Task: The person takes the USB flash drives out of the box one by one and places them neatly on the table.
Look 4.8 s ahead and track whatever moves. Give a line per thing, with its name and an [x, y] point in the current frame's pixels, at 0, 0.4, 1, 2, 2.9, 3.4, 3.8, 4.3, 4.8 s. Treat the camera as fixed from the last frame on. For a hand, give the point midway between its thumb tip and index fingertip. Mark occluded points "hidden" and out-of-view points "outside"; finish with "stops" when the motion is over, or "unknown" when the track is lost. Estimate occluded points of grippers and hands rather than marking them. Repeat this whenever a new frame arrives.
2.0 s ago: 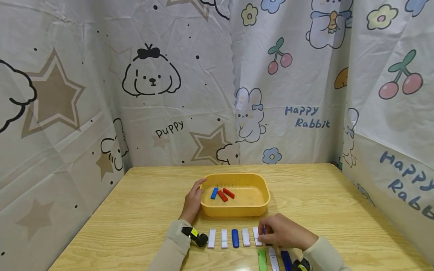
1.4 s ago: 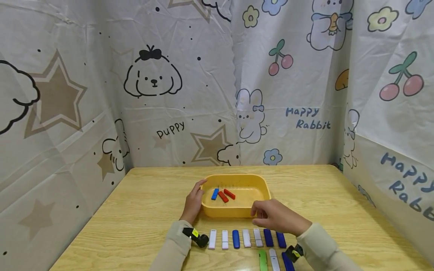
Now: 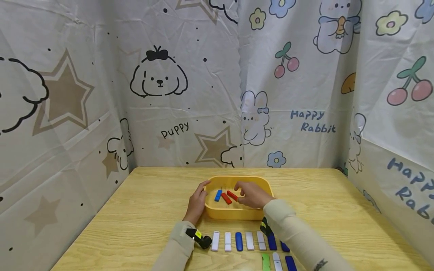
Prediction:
red USB flash drive: [233, 196] [233, 196] [233, 196] [239, 199] [243, 197] [250, 206] [251, 221] [251, 236] [254, 258]
right hand: [231, 193] [228, 193] [224, 195] [233, 201] [236, 197] [241, 205] [241, 219] [240, 235] [241, 243]

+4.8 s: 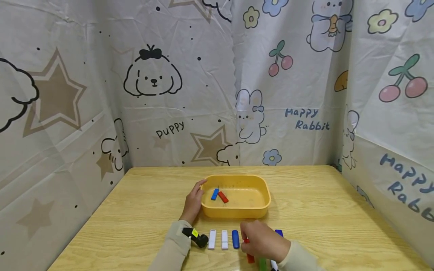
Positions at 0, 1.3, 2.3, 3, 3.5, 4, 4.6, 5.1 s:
red USB flash drive: [250, 256] [251, 266] [251, 265] [250, 260] stops
right hand: [237, 241] [239, 244] [240, 243] [235, 227] [240, 207] [239, 199] [240, 201] [241, 203]

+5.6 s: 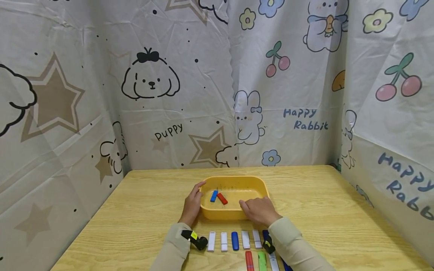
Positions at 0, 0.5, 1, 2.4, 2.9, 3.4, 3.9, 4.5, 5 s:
dark blue USB flash drive: hidden hidden [243, 206] [248, 200] [243, 223] [238, 248] [237, 256] [238, 260] [238, 260]
right hand: [240, 205] [239, 205] [237, 205] [240, 196] [235, 214] [232, 237] [230, 244] [229, 251] [229, 252]

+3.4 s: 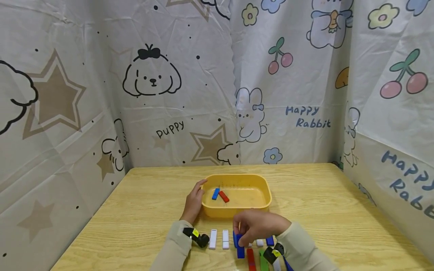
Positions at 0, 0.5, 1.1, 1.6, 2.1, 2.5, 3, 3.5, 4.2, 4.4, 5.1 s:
dark blue USB flash drive: [239, 246] [239, 254] [239, 257] stops
right hand: [233, 235] [232, 242] [230, 248] [231, 250] [231, 251] [232, 251] [232, 251] [232, 251] [232, 249] [231, 245] [224, 209]

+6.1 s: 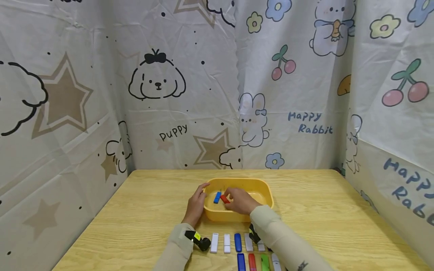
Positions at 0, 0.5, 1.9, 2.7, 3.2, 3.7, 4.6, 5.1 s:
red USB flash drive: [224, 199] [225, 200] [227, 202] [226, 193] [225, 193] [225, 217] [228, 253] [228, 261]
right hand: [220, 199] [219, 200] [221, 203] [218, 194] [217, 195] [218, 217] [221, 253] [219, 260]

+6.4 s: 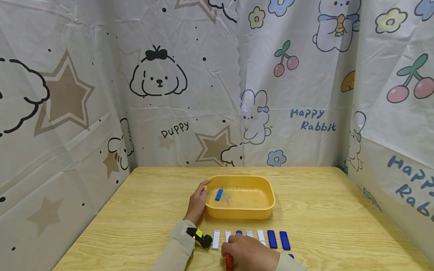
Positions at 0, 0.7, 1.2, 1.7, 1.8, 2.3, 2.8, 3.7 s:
right hand: [219, 262] [219, 263] [219, 262] [220, 258] [220, 255] [219, 234] [214, 203] [214, 195]

